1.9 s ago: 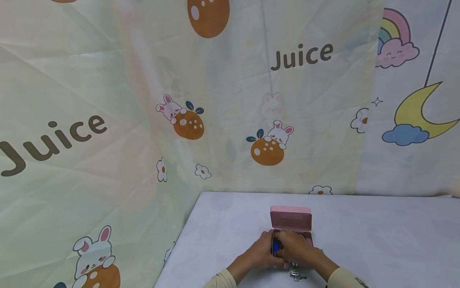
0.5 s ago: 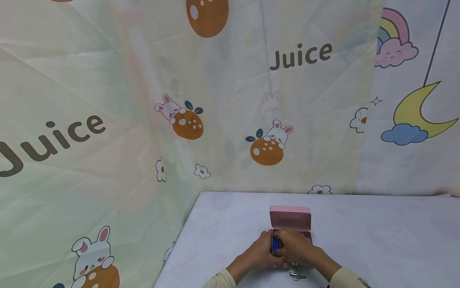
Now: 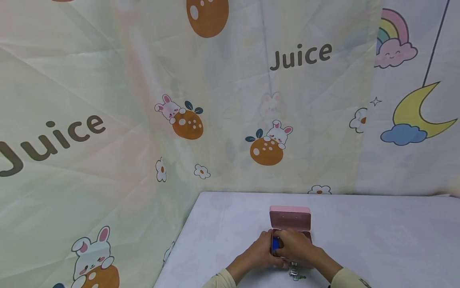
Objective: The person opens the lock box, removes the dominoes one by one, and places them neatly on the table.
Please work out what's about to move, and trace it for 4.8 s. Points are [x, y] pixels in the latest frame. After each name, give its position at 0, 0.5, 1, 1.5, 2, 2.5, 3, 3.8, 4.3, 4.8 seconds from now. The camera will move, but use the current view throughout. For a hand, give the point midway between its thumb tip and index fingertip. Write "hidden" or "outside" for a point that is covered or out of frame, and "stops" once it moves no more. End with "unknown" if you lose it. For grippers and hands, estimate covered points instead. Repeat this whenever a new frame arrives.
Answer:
dark blue domino: [276, 245] [277, 245] [279, 244] [280, 244] [281, 243] [283, 244] [284, 243] [288, 243] [290, 244] [292, 244]
right hand: [277, 249] [278, 250] [281, 248] [281, 249] [281, 248] [283, 248] [284, 248] [289, 247] [290, 250] [292, 250]

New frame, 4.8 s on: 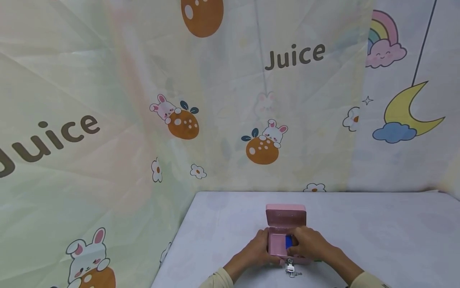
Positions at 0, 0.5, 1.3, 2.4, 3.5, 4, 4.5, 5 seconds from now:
dark blue domino: [288, 242] [291, 242] [295, 241] [302, 240] [308, 240] [313, 241] [317, 244] [322, 248]
right hand: [289, 247] [290, 246] [296, 247] [302, 246] [308, 246] [313, 247] [317, 250] [323, 254]

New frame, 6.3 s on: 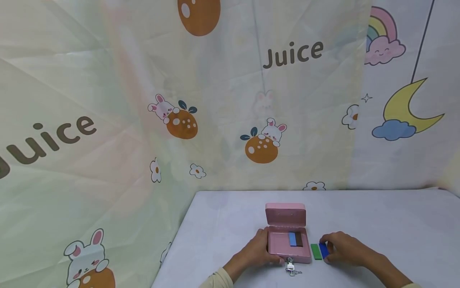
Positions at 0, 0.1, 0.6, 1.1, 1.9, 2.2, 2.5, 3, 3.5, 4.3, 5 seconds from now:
brown domino: [298, 238] [298, 238] [298, 238] [298, 238] [298, 238] [298, 238] [298, 238] [298, 239] [295, 239] [287, 240] [279, 240]
light blue domino: [292, 238] [292, 238] [292, 238] [292, 238] [292, 238] [292, 238] [292, 238] [292, 238] [290, 239] [281, 240] [274, 241]
right hand: [324, 255] [324, 255] [324, 256] [324, 255] [313, 246] [305, 245] [302, 246] [297, 244] [296, 244] [286, 246] [278, 246]

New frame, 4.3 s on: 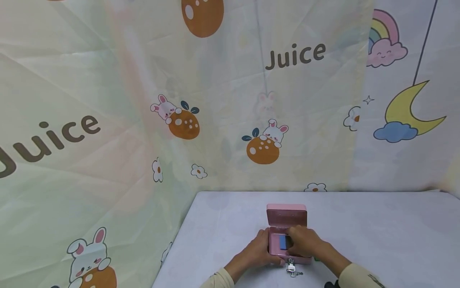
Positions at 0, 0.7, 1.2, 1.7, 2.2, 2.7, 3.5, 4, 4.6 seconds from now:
brown domino: [288, 242] [280, 242] stops
light blue domino: [282, 242] [274, 242] stops
right hand: [287, 247] [279, 247] stops

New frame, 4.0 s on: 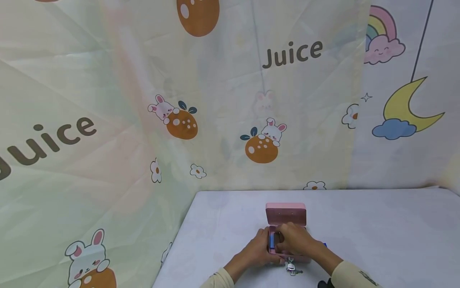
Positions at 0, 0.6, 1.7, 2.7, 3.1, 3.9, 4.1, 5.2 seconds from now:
brown domino: [277, 239] [279, 239] [282, 240] [286, 239] [287, 239] [290, 239] [290, 238] [295, 238]
right hand: [277, 244] [279, 246] [282, 245] [287, 246] [290, 245] [291, 246] [292, 246] [295, 243]

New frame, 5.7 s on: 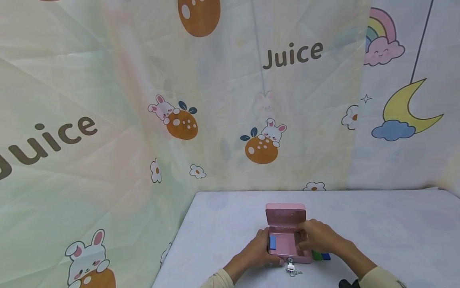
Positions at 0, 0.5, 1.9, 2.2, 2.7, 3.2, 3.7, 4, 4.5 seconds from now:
brown domino: [297, 238] [298, 238] [305, 237] [306, 238] [307, 238] [310, 239] [313, 240] [315, 241] [319, 243]
right hand: [298, 244] [300, 245] [305, 244] [307, 242] [307, 244] [310, 244] [314, 246] [317, 247] [319, 248]

